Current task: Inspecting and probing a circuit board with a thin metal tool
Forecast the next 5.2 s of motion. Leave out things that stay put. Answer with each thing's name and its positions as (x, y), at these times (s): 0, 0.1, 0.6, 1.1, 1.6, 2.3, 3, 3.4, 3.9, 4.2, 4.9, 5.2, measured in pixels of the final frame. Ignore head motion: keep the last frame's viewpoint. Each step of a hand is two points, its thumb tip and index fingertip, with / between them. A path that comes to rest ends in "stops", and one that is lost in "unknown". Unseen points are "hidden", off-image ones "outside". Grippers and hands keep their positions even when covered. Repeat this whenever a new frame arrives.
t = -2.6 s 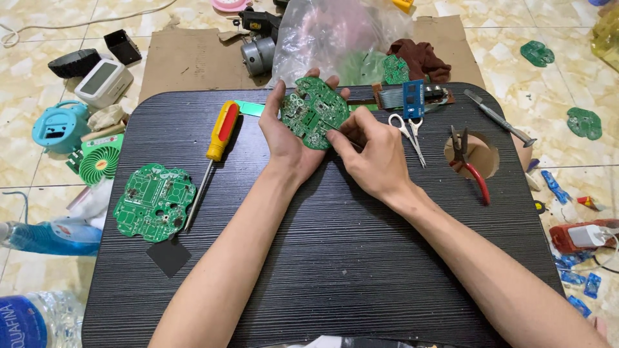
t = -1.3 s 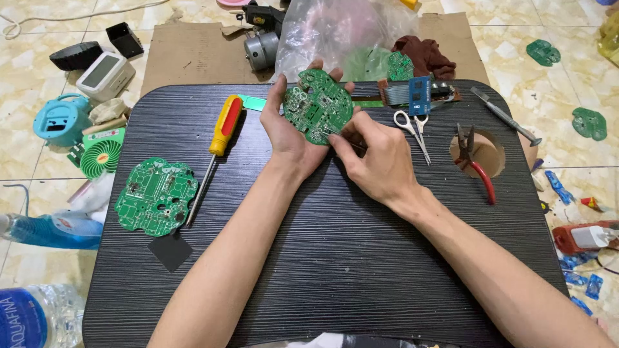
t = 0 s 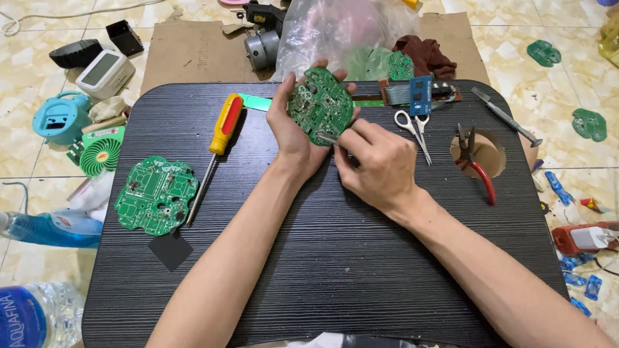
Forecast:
thin metal tweezers: (333, 140) (336, 136) (334, 139) (332, 142) (343, 138) (342, 135) (340, 134) (336, 135) (333, 138) (332, 124) (333, 137) (336, 132)
left hand: (292, 74)/(325, 63) (292, 74)/(326, 63) (292, 74)/(324, 62) (293, 75)/(325, 63) (288, 74)/(320, 63) (283, 76)/(317, 61) (286, 77)/(317, 61) (279, 82)/(306, 63) (280, 80)/(312, 60) (282, 84)/(315, 62) (285, 75)/(322, 62) (283, 77)/(321, 63)
right hand: (338, 139)/(344, 148) (343, 133)/(350, 145) (343, 135)/(350, 148) (340, 141)/(350, 154) (344, 142)/(350, 143) (341, 145)/(349, 146) (339, 144)/(346, 145) (332, 140)/(344, 146) (330, 140)/(336, 149) (337, 129)/(332, 130) (333, 138)/(347, 144) (337, 134)/(343, 136)

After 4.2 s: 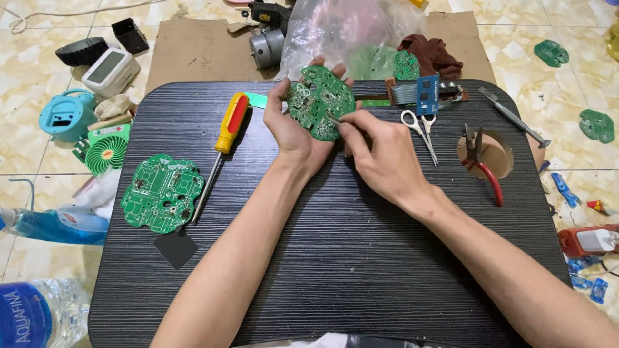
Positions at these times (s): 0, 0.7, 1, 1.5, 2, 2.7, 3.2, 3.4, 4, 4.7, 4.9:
thin metal tweezers: (338, 122) (338, 135) (341, 130) (341, 132) (362, 118) (345, 135) (340, 131) (347, 126) (338, 136) (331, 140) (337, 137)
right hand: (342, 127)/(337, 127) (338, 136)/(352, 142) (342, 132)/(349, 134) (340, 134)/(347, 136) (355, 118)/(359, 122) (339, 135)/(352, 136) (342, 134)/(353, 139) (346, 126)/(355, 137) (337, 139)/(347, 141) (336, 147)/(343, 155) (339, 138)/(345, 143)

